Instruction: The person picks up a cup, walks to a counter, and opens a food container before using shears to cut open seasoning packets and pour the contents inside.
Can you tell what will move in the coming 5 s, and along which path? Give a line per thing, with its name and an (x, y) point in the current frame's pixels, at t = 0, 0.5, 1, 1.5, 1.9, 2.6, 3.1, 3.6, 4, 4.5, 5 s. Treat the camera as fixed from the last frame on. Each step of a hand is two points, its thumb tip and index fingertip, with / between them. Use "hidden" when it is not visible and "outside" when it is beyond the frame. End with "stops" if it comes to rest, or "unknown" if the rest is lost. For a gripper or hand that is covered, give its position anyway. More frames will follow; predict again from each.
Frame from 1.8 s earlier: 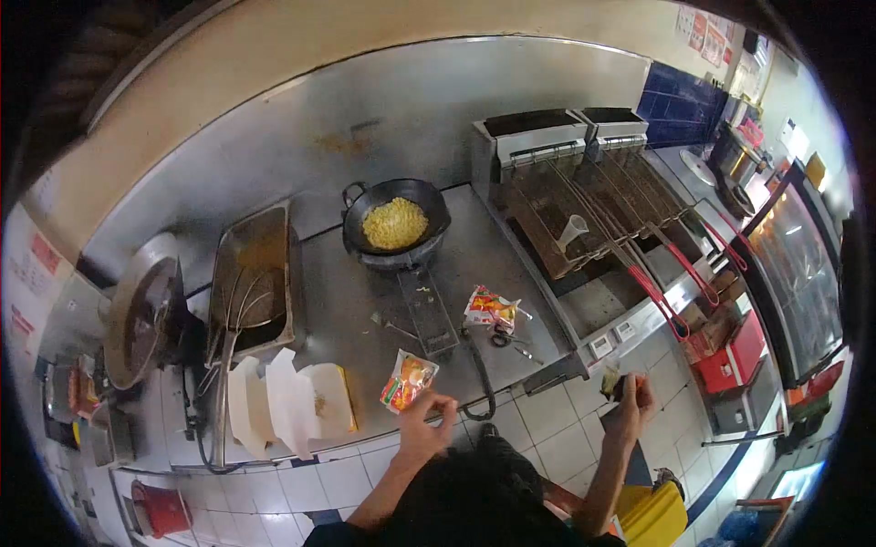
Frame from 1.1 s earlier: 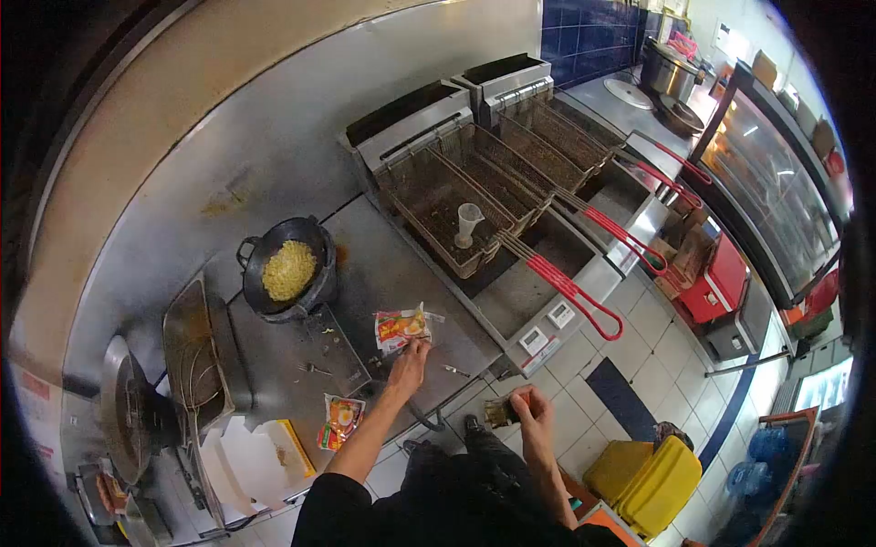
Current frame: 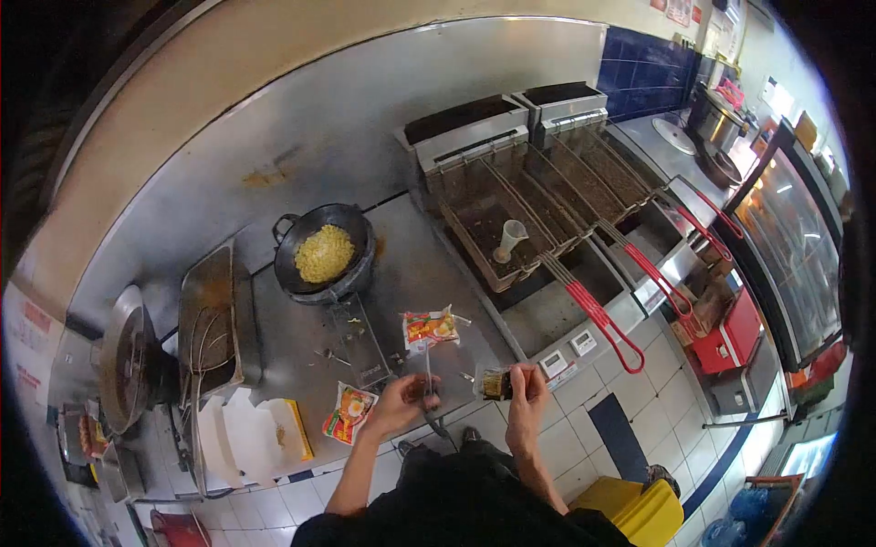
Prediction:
black-handled scissors: (428, 384) (464, 376) (424, 399) (221, 527) outside (156, 526) (144, 508) (152, 515) (150, 514) (152, 516) (155, 519)
clear seasoning oil and sauce sachet: (497, 384) (472, 391) (442, 408) (219, 527) outside (156, 520) (144, 509) (153, 518) (150, 516) (151, 518) (155, 522)
gas burner valve knob: hidden hidden hidden hidden (172, 515) (178, 470) (178, 471) (176, 472) (179, 471) (182, 470) (188, 469)
left hand: (436, 396)/(438, 378) (461, 388)/(460, 359) (427, 411)/(412, 380) (221, 532)/(206, 530) outside (152, 519)/(151, 519) (142, 508)/(138, 504) (151, 516)/(147, 510) (149, 515)/(145, 509) (149, 516)/(145, 511) (153, 521)/(149, 515)
right hand: (516, 365)/(510, 371) (485, 367)/(482, 370) (450, 388)/(453, 384) (242, 481)/(250, 484) (203, 533)/(208, 539) (188, 466)/(186, 469) (183, 467)/(188, 471) (179, 465)/(183, 469) (181, 467)/(186, 471) (185, 469)/(187, 469) (191, 464)/(186, 466)

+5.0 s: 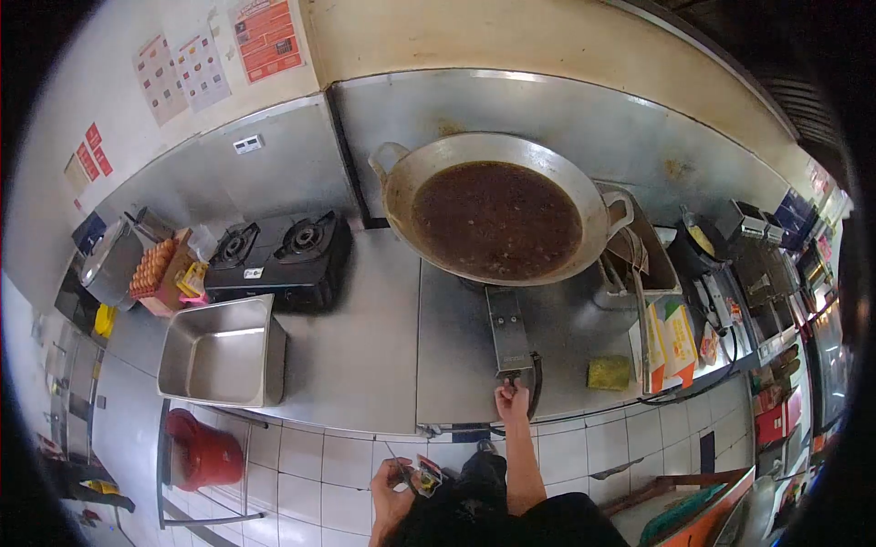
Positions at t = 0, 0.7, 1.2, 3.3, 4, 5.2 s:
black-handled scissors: (401, 469) (410, 467) (500, 455) hidden (812, 328) (781, 315)
clear seasoning oil and sauce sachet: (427, 476) (432, 474) (521, 463) hidden (812, 324) (783, 314)
gas burner valve knob: (511, 382) (513, 381) (541, 377) hidden hidden hidden
left hand: (419, 473)/(407, 461) (426, 469)/(415, 459) (512, 460)/(511, 444) (814, 306)/(812, 305) (813, 326)/(810, 324) (781, 312)/(779, 308)
right hand: (516, 375)/(509, 377) (507, 377)/(514, 379) (548, 434)/(528, 429) unknown

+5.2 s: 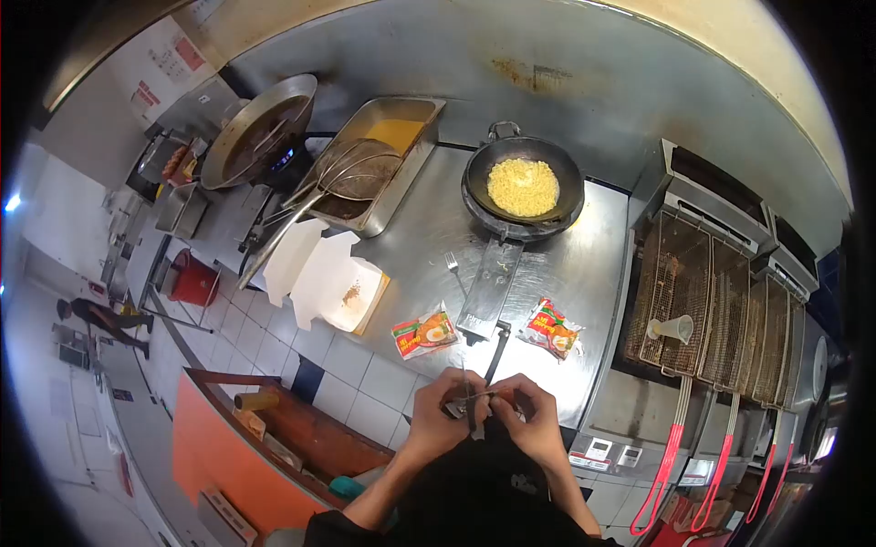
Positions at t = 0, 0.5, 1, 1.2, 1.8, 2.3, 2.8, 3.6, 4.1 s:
black-handled scissors: (465, 399) (411, 333) (343, 309) (337, 305) (328, 300) (340, 302) (343, 294) (352, 286) (360, 281)
clear seasoning oil and sauce sachet: (490, 406) (441, 360) (400, 340) (389, 339) (373, 332) (374, 326) (380, 314) (385, 305) (389, 299)
left hand: (487, 397)/(477, 380) (418, 348)/(418, 322) (320, 315)/(345, 285) (311, 312)/(341, 286) (301, 293)/(329, 277) (311, 301)/(342, 281) (317, 293)/(344, 271) (328, 282)/(356, 261) (338, 275)/(367, 257)
right hand: (493, 396)/(493, 388) (453, 352)/(453, 344) (412, 338)/(414, 331) (401, 336)/(405, 328) (385, 327)/(390, 318) (382, 324)/(387, 320) (384, 315)/(387, 308) (388, 303)/(391, 293) (391, 292)/(393, 284)

